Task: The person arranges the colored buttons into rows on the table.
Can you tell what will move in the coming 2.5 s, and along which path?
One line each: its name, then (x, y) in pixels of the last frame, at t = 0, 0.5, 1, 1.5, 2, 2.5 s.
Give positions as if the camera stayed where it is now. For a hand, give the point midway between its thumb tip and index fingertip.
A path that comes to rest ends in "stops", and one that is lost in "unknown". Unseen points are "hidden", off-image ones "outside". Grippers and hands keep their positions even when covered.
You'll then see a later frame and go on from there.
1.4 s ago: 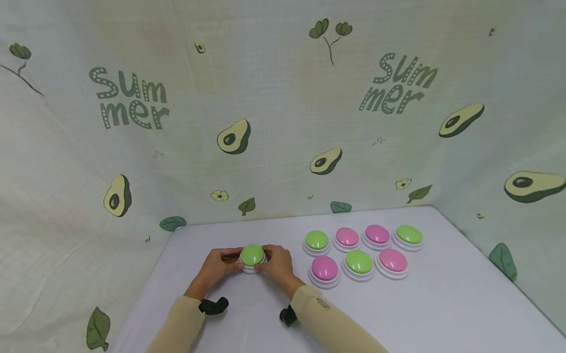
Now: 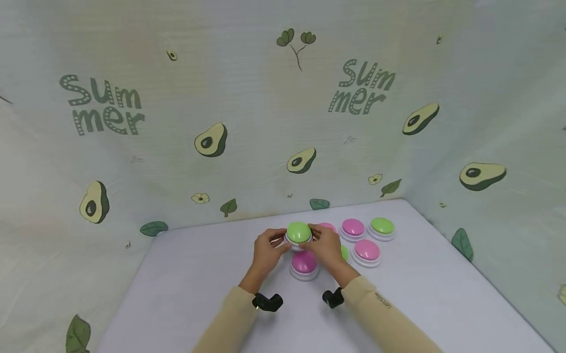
green round button with white base: (298, 234) (338, 231) (375, 233) (394, 239) (401, 246) (400, 248)
left hand: (290, 240) (329, 240) (369, 246) (391, 256) (405, 266) (405, 270)
right hand: (306, 237) (346, 234) (385, 237) (403, 242) (411, 250) (410, 252)

